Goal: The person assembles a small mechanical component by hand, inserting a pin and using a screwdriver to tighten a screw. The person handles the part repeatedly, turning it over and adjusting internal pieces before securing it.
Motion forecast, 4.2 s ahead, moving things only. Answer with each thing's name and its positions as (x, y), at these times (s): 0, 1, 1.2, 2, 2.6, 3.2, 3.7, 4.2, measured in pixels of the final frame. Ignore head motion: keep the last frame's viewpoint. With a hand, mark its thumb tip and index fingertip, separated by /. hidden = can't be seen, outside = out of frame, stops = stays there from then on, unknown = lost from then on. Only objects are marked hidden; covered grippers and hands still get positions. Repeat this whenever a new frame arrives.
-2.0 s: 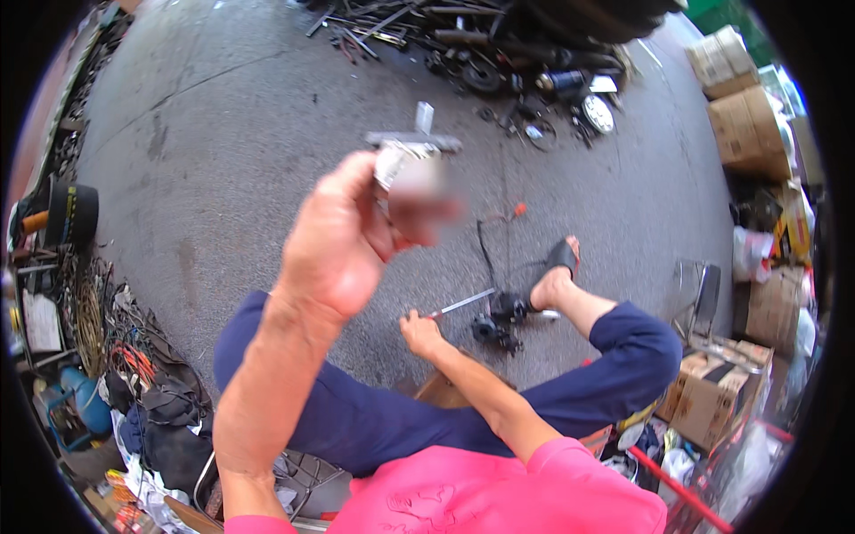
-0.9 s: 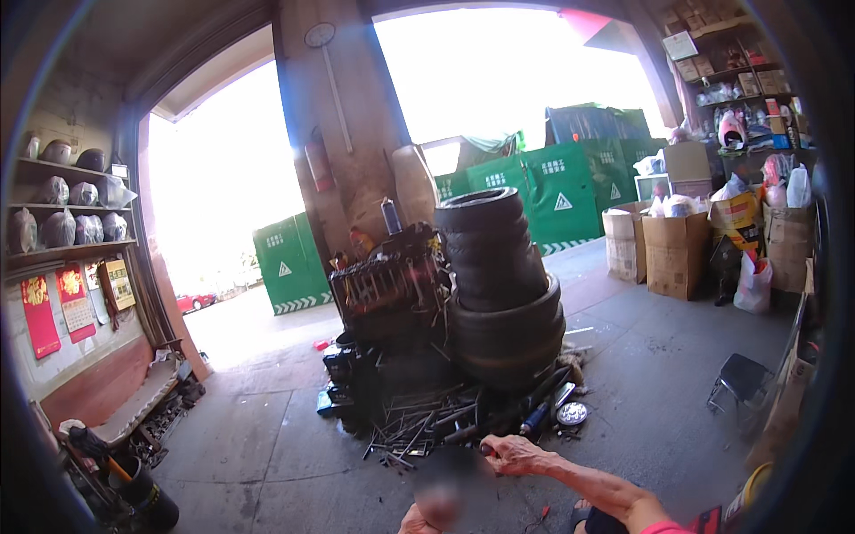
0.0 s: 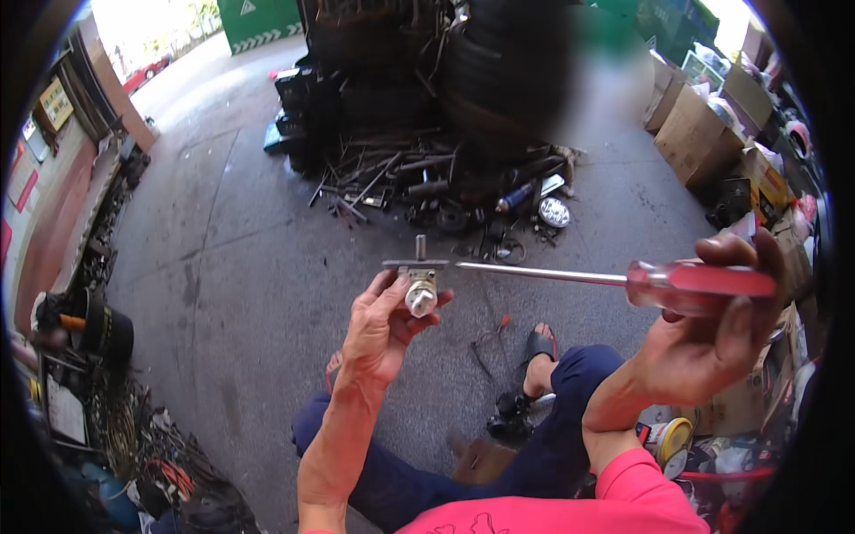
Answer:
metal lock assembly with white plastic end: (421, 280) (434, 298) (432, 298) (434, 300) (429, 301) (390, 287) (373, 282) (375, 281)
red-handled screwdriver: (628, 280) (579, 328) (578, 331) (571, 342) (546, 349) (502, 360) (503, 357) (522, 354)
left hand: (393, 276)/(408, 267) (417, 292)/(435, 281) (417, 292)/(432, 280) (417, 294)/(434, 285) (412, 296)/(429, 285) (374, 289)/(384, 265) (359, 288)/(370, 267) (361, 289)/(372, 268)
right hand: (748, 306)/(757, 218) (716, 374)/(734, 264) (704, 388)/(744, 281) (693, 400)/(729, 293) (649, 440)/(680, 324) (547, 448)/(630, 389) (553, 425)/(639, 360) (593, 418)/(669, 342)

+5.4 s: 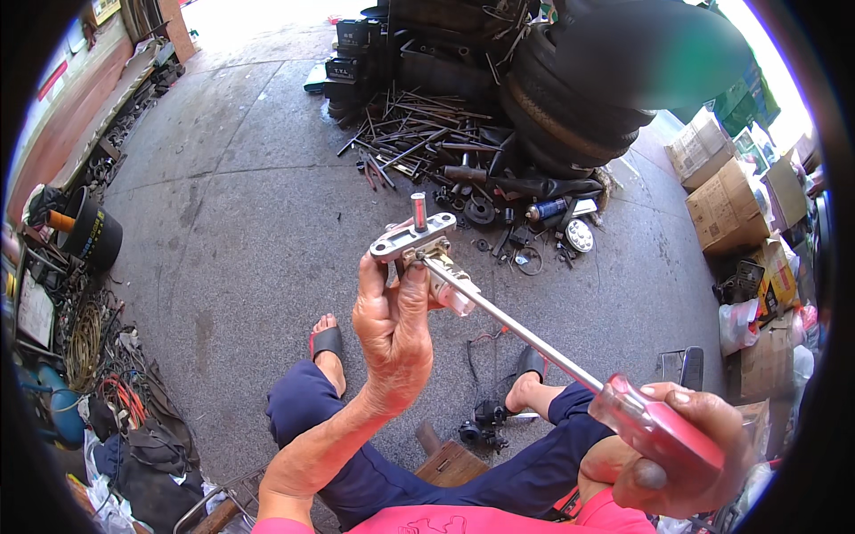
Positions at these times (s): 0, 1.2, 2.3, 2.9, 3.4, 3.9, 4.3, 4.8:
metal lock assembly with white plastic end: (425, 258) (399, 247) (403, 246) (404, 255) (411, 263) (409, 257) (412, 263) (425, 260)
red-handled screwdriver: (590, 384) (570, 366) (571, 337) (558, 341) (570, 355) (581, 346) (581, 346) (583, 354)
left hand: (417, 268)/(418, 240) (390, 256)/(381, 213) (417, 275)/(397, 231) (397, 262)/(397, 245) (407, 271)/(400, 258) (409, 266)/(398, 252) (412, 271)/(395, 244) (422, 267)/(406, 240)
right hand: (626, 471)/(674, 399) (617, 469)/(705, 382) (638, 408)/(708, 335) (619, 393)/(703, 328) (628, 440)/(736, 343) (662, 404)/(735, 334) (659, 396)/(730, 333) (671, 403)/(727, 351)

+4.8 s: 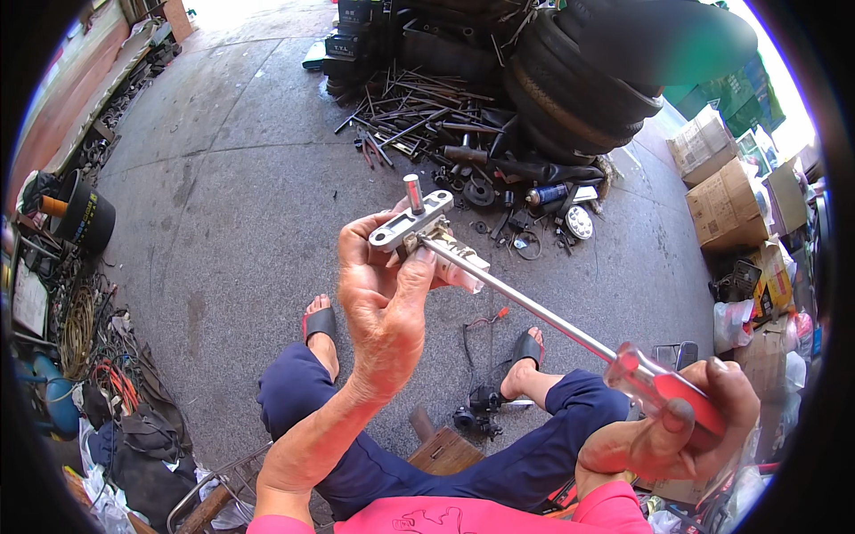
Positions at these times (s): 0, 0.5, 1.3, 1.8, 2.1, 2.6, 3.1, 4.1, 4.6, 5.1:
metal lock assembly with white plastic end: (425, 240) (414, 236) (411, 241) (410, 240) (411, 239) (402, 239) (405, 239) (397, 242) (394, 250) (395, 251)
red-handled screwdriver: (590, 344) (576, 337) (585, 320) (585, 321) (591, 319) (581, 324) (585, 327) (588, 307) (579, 336) (574, 333)
left hand: (422, 247)/(405, 219) (417, 245)/(397, 198) (414, 248)/(394, 203) (413, 248)/(390, 202) (414, 249)/(389, 202) (407, 245)/(382, 199) (409, 246)/(382, 200) (386, 235)/(381, 204) (385, 240)/(378, 212) (388, 242)/(377, 216)
right hand: (680, 399)/(733, 349) (664, 388)/(707, 349) (684, 371)/(723, 325) (667, 382)/(728, 314) (683, 380)/(737, 317) (662, 400)/(735, 317) (668, 377)/(730, 327) (665, 370)/(710, 352) (660, 397)/(703, 370) (642, 404)/(697, 365)

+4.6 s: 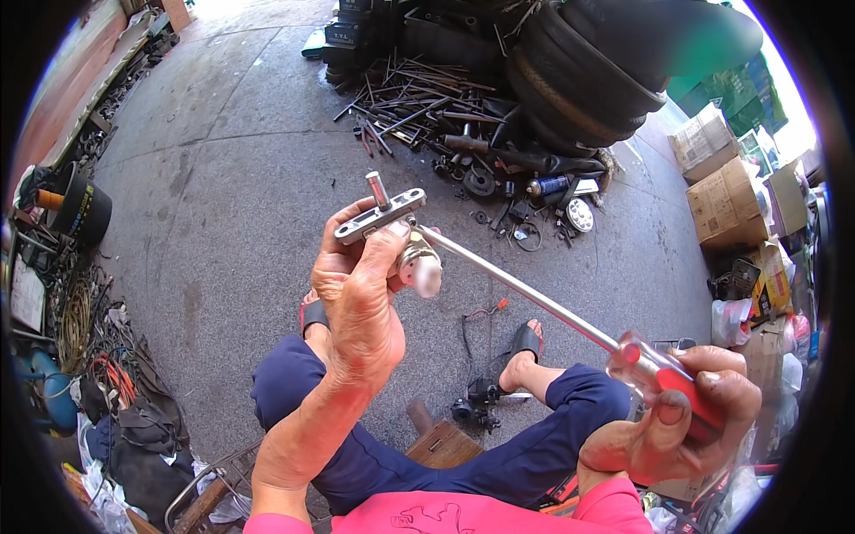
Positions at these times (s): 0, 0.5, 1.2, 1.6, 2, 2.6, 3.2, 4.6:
metal lock assembly with white plastic end: (395, 238) (397, 239) (390, 246) (379, 244) (396, 236) (427, 240) (421, 238) (430, 251)
red-handled screwdriver: (590, 332) (586, 329) (577, 340) (568, 334) (588, 318) (611, 305) stops
left hand: (386, 227)/(379, 198) (389, 229)/(379, 202) (385, 234)/(377, 207) (372, 230)/(367, 204) (383, 252)/(379, 196) (434, 270)/(410, 201) (432, 269)/(409, 201) (436, 280)/(416, 214)
right hand: (673, 398)/(714, 371) (655, 405)/(709, 365) (643, 435)/(721, 347) (622, 409)/(703, 342) (651, 379)/(723, 323) (711, 348)/(735, 295) (677, 346)/(727, 301) (695, 323)/(733, 282)

